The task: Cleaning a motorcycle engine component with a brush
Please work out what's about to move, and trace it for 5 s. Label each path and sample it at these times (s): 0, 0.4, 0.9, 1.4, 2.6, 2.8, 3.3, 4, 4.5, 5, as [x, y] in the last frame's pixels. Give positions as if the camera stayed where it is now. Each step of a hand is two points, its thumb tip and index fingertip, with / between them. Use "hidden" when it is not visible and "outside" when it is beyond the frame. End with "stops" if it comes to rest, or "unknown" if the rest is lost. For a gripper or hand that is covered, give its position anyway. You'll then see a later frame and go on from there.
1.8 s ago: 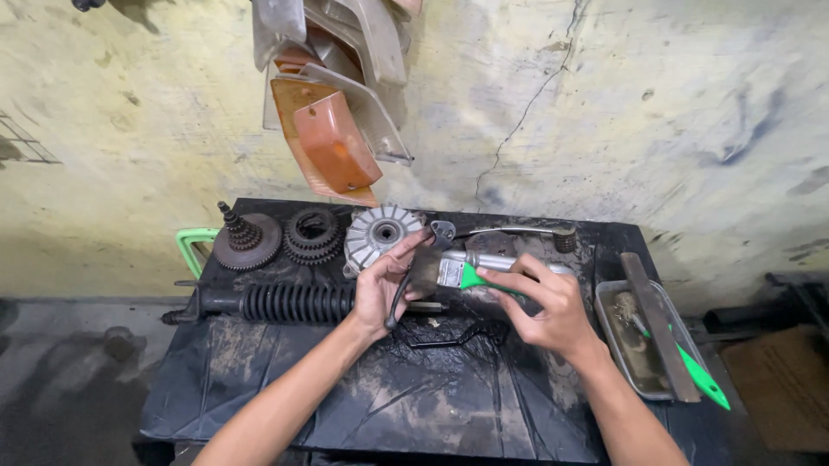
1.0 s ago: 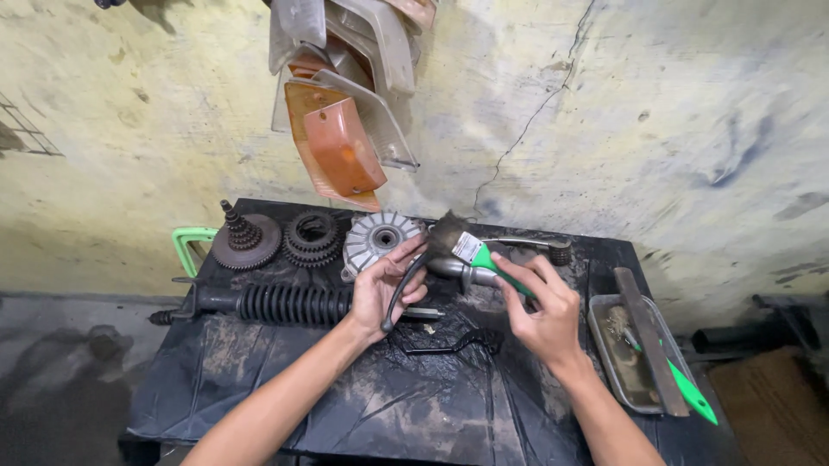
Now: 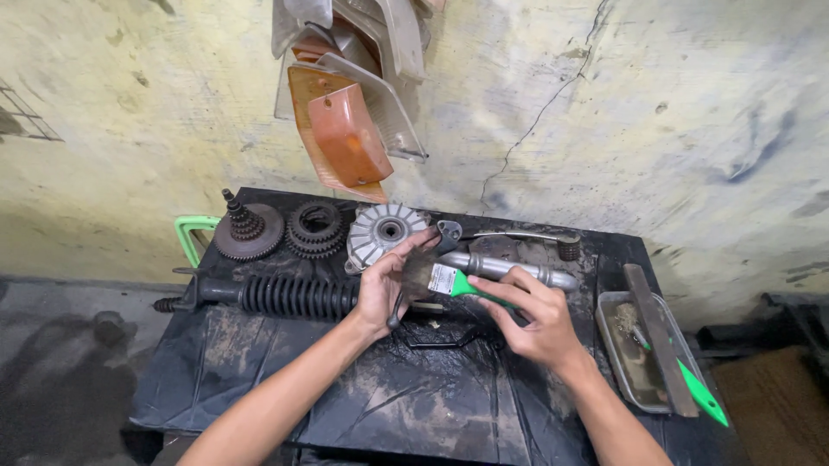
green-handled paintbrush: [461, 285] [464, 276] [481, 261] [483, 266] [463, 286] [483, 259] [475, 266] [466, 274] stops
right hand: [478, 297]/[469, 284] [481, 291]/[474, 277] [499, 280]/[493, 267] [503, 283]/[495, 272] [480, 300]/[472, 288] [496, 281]/[491, 266] [494, 286]/[486, 273] [481, 288]/[473, 278] [490, 292]/[482, 279] [491, 293]/[484, 279]

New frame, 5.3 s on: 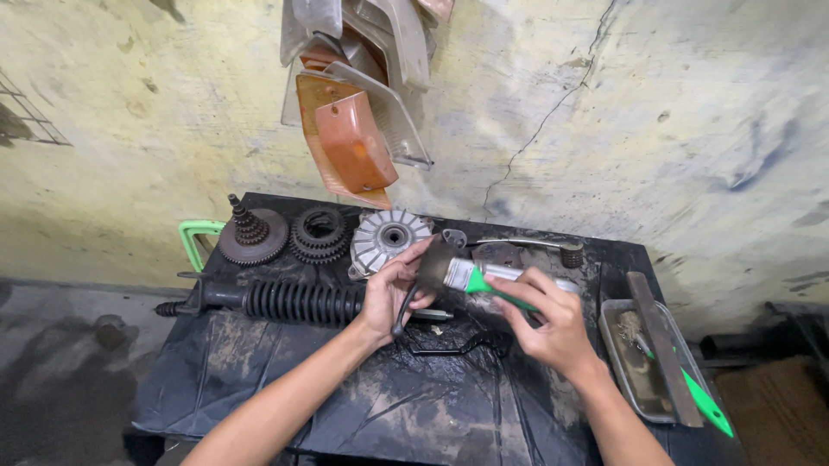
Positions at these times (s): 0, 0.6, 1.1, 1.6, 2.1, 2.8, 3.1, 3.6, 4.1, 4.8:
green-handled paintbrush: [477, 281] [472, 284] [476, 277] [489, 260] [501, 259] [495, 261] [486, 271] [497, 254] [497, 263] [484, 282]
right hand: [494, 298]/[486, 285] [492, 300]/[486, 289] [494, 293]/[486, 280] [506, 281]/[498, 263] [517, 276]/[511, 260] [510, 278]/[505, 263] [502, 287]/[495, 272] [513, 275]/[507, 258] [506, 284]/[505, 270] [499, 305]/[496, 284]

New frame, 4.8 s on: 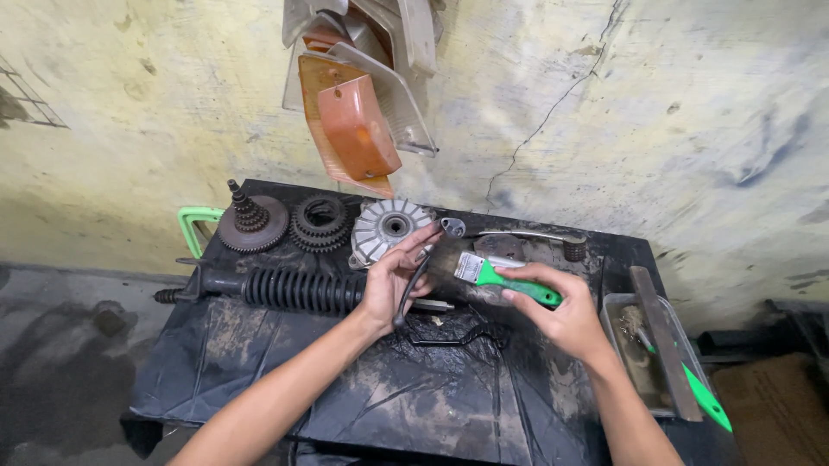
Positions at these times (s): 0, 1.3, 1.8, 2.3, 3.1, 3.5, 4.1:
green-handled paintbrush: [488, 274] [473, 289] [468, 303] [453, 315] [480, 273] [503, 251] [493, 257]
right hand: [504, 297]/[500, 276] [489, 297]/[472, 285] [487, 311]/[470, 279] [472, 322]/[463, 309] [497, 292]/[492, 275] [519, 275]/[512, 257] [508, 280]/[503, 263]

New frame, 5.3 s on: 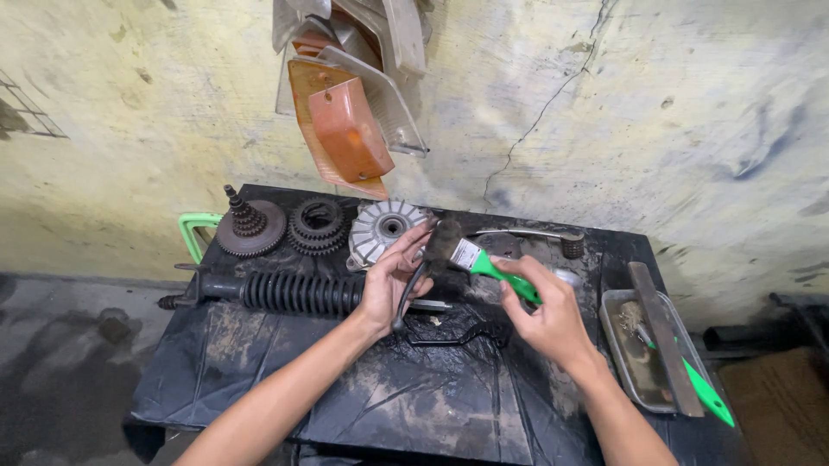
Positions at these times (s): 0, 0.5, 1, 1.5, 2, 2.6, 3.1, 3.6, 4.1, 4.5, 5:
green-handled paintbrush: [482, 264] [499, 243] [500, 245] [488, 250] [492, 256] [481, 262] [487, 260] [496, 253] [490, 257] [480, 270] [486, 265]
right hand: [498, 285]/[493, 268] [514, 271]/[510, 252] [512, 272]/[509, 254] [502, 279]/[500, 259] [503, 278]/[496, 257] [496, 283]/[492, 267] [502, 281]/[496, 264] [507, 275]/[504, 257] [504, 280]/[500, 265] [497, 291]/[493, 274] [501, 287]/[497, 272]

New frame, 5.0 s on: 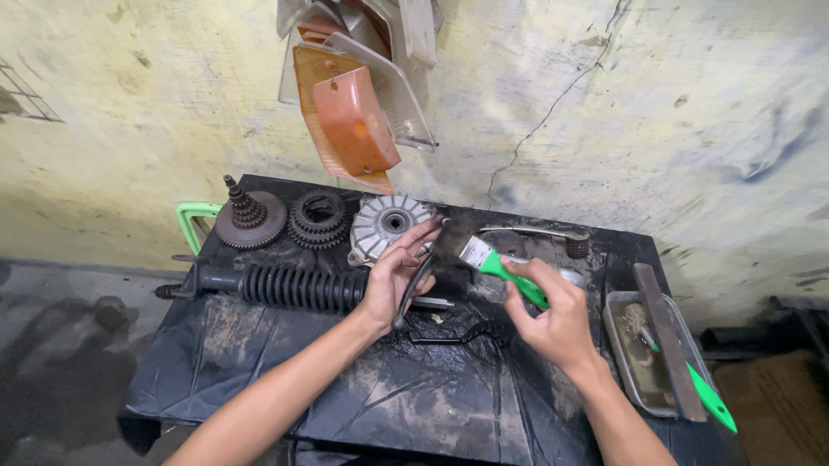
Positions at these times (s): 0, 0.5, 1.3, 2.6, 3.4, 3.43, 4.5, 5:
green-handled paintbrush: [492, 264] [467, 295] [462, 313] [453, 317] [468, 292] [476, 280] [495, 257] [495, 256]
left hand: [417, 264]/[438, 218] [407, 253]/[438, 218] [418, 259]/[439, 220] [407, 256]/[447, 226] [405, 251]/[443, 221] stops
right hand: [507, 287]/[503, 271] [481, 311]/[475, 298] [483, 321]/[475, 304] [473, 321]/[458, 309] [488, 313]/[480, 294] [492, 304]/[486, 284] [510, 281]/[505, 262] [510, 279]/[505, 263]

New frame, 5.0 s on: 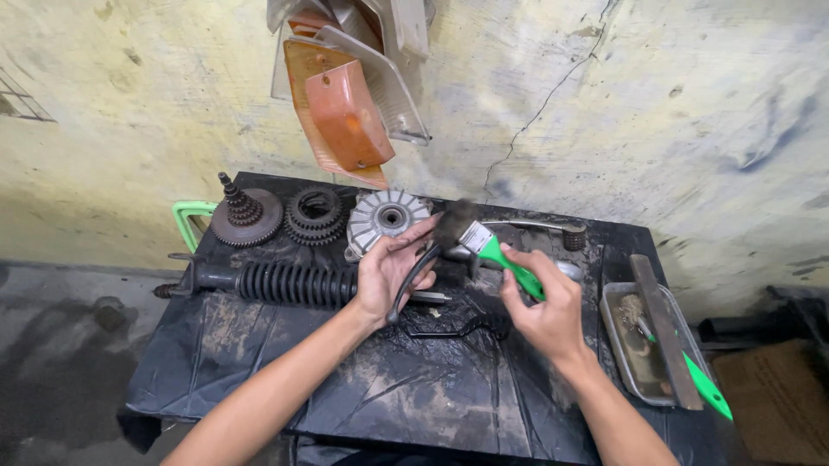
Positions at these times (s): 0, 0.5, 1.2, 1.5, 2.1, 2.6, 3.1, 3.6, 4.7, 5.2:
green-handled paintbrush: [491, 250] [493, 247] [494, 250] [488, 257] [481, 268] [498, 247] [494, 255] [485, 266] [484, 263] [484, 271]
right hand: [506, 272]/[501, 256] [506, 272]/[503, 255] [507, 275]/[504, 261] [507, 281]/[501, 265] [494, 285]/[490, 269] [511, 269]/[507, 253] [507, 276]/[502, 260] [500, 287]/[496, 273] [501, 284]/[496, 269] [495, 288]/[490, 274]

